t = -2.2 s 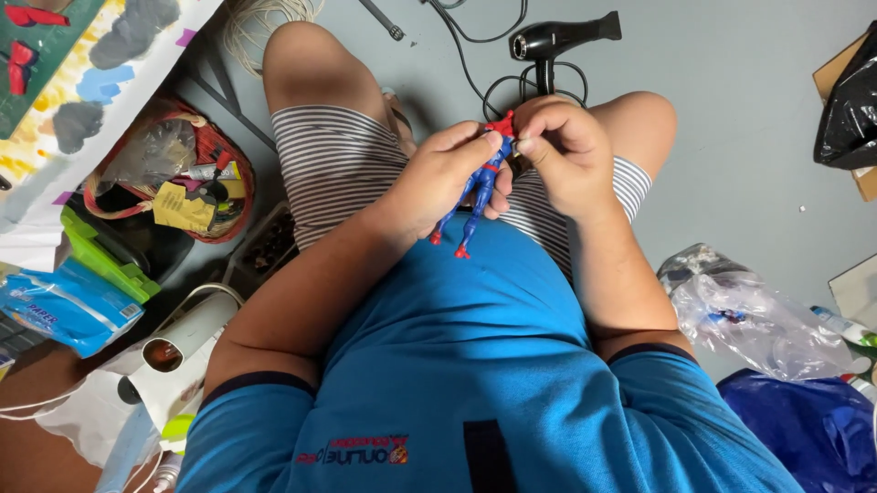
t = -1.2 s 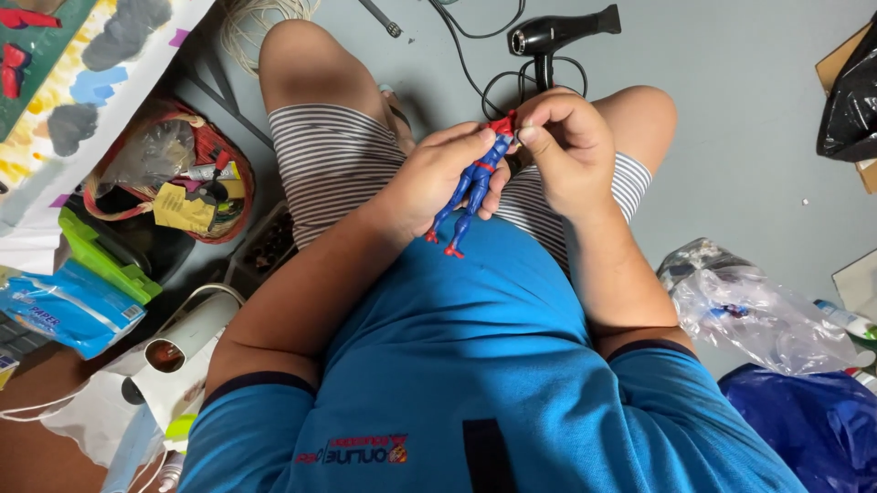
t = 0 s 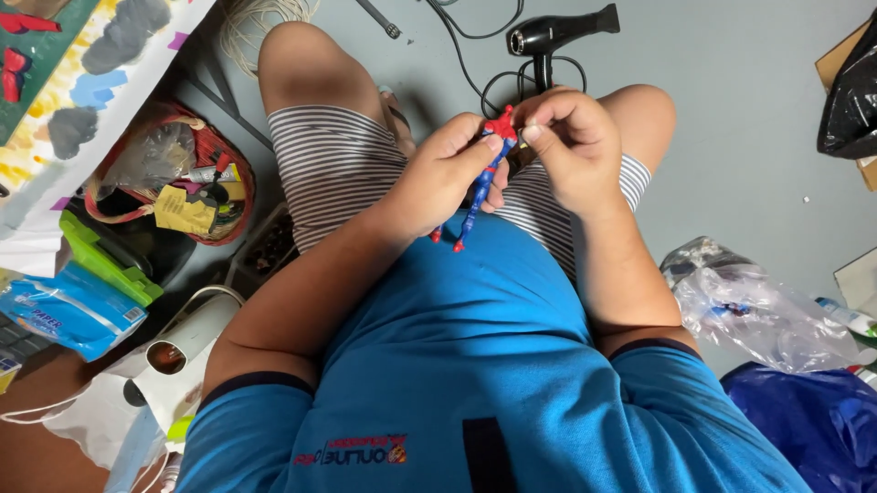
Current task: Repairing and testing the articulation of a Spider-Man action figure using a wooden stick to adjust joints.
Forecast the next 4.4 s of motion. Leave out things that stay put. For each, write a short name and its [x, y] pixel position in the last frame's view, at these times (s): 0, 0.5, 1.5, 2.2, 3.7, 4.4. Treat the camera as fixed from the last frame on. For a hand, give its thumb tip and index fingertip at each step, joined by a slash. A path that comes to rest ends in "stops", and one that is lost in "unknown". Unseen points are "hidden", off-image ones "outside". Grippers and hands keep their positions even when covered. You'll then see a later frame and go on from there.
right hand: [523, 130]/[532, 131] [511, 143]/[526, 146] stops

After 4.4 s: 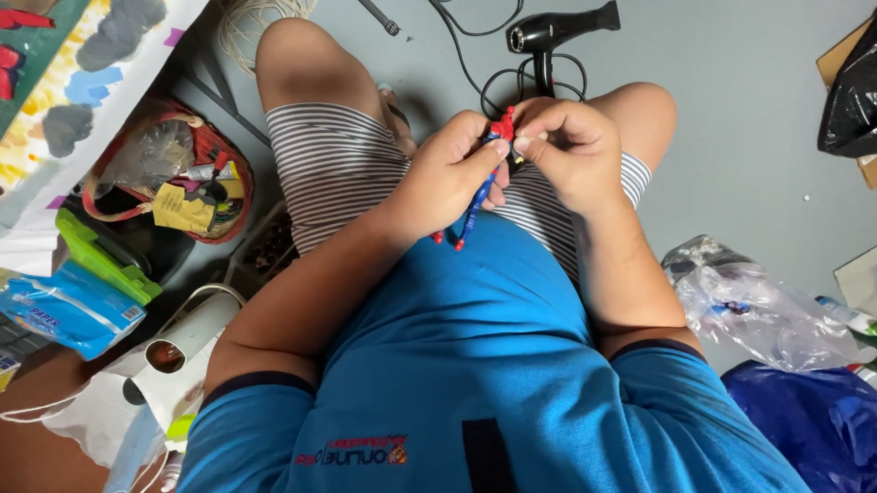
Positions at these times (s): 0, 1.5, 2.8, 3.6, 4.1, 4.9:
red and blue Spider-Man figure: [492, 167] [501, 167] [537, 347] [509, 136] [514, 136] [515, 143]
small thin stick tool: [521, 152] [591, 194] [613, 119] [574, 144] [551, 133] [553, 133]
left hand: [503, 141]/[509, 150] [499, 151]/[519, 136] [517, 357]/[572, 324] [504, 138]/[521, 91] [505, 141]/[509, 102] [514, 139]/[521, 118]
right hand: [507, 137]/[520, 133] [591, 197]/[599, 198] [622, 124]/[640, 121] [567, 148]/[592, 128] [550, 135]/[574, 119] [559, 125]/[577, 117]

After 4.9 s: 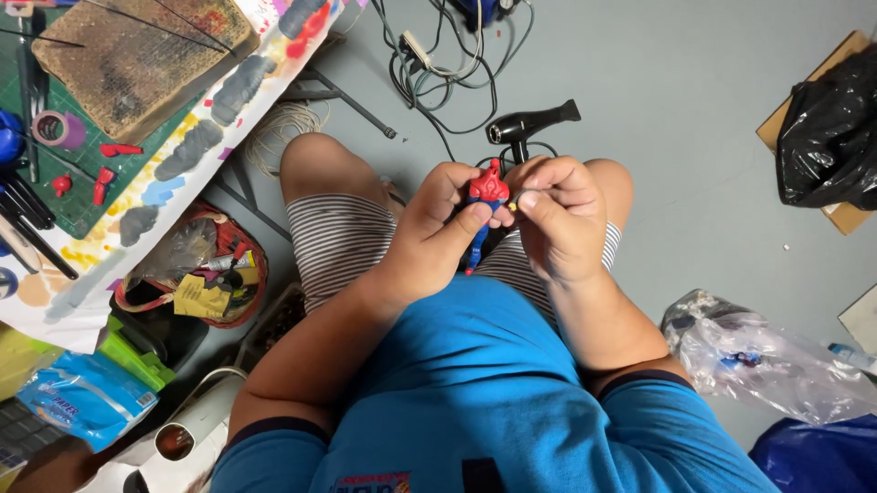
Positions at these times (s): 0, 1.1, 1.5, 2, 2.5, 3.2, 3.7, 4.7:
red and blue Spider-Man figure: [486, 208] [492, 208] [488, 222] [489, 227] stops
small thin stick tool: [518, 200] [524, 188] [516, 204] [516, 209] [515, 204] [516, 205] [519, 203] [553, 189]
left hand: [485, 205]/[488, 189] [495, 207]/[495, 184] [501, 208]/[500, 191] [503, 211]/[499, 194] [503, 212]/[499, 195] [503, 212]/[497, 191] [506, 212]/[497, 190] [499, 203]/[511, 195]
right hand: [521, 193]/[535, 187] [529, 184]/[539, 176] [517, 198]/[532, 187] [515, 199]/[529, 190] [512, 197]/[526, 191] [516, 195]/[530, 190] [515, 193]/[533, 188] [560, 184]/[571, 179]

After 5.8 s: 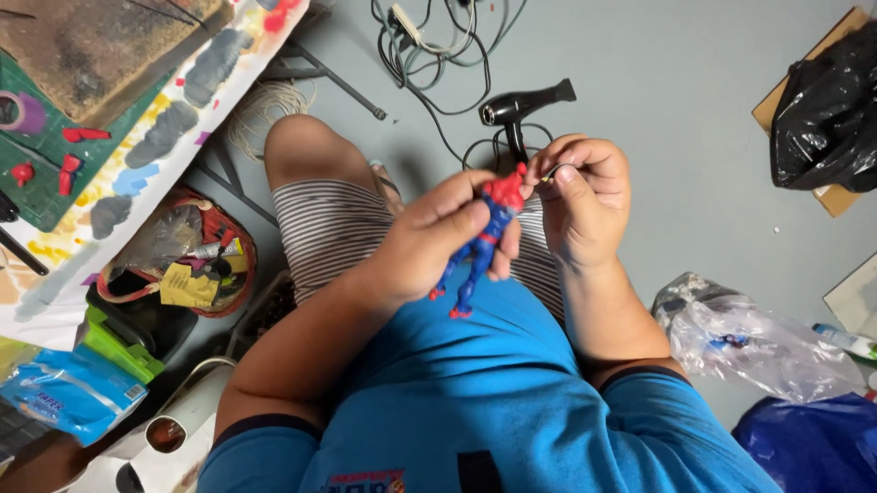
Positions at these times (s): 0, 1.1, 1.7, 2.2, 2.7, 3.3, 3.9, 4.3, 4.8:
small thin stick tool: [552, 173] [520, 204] [520, 204] [537, 196] [521, 209] stops
left hand: [487, 211]/[516, 195] [487, 198]/[502, 190] [502, 207]/[513, 200] [490, 201]/[507, 195] [503, 206]/[513, 203] stops
right hand: [560, 165]/[568, 160] [526, 194]/[533, 183] [527, 188]/[536, 180] [545, 192]/[553, 176] [528, 197]/[537, 189] stops

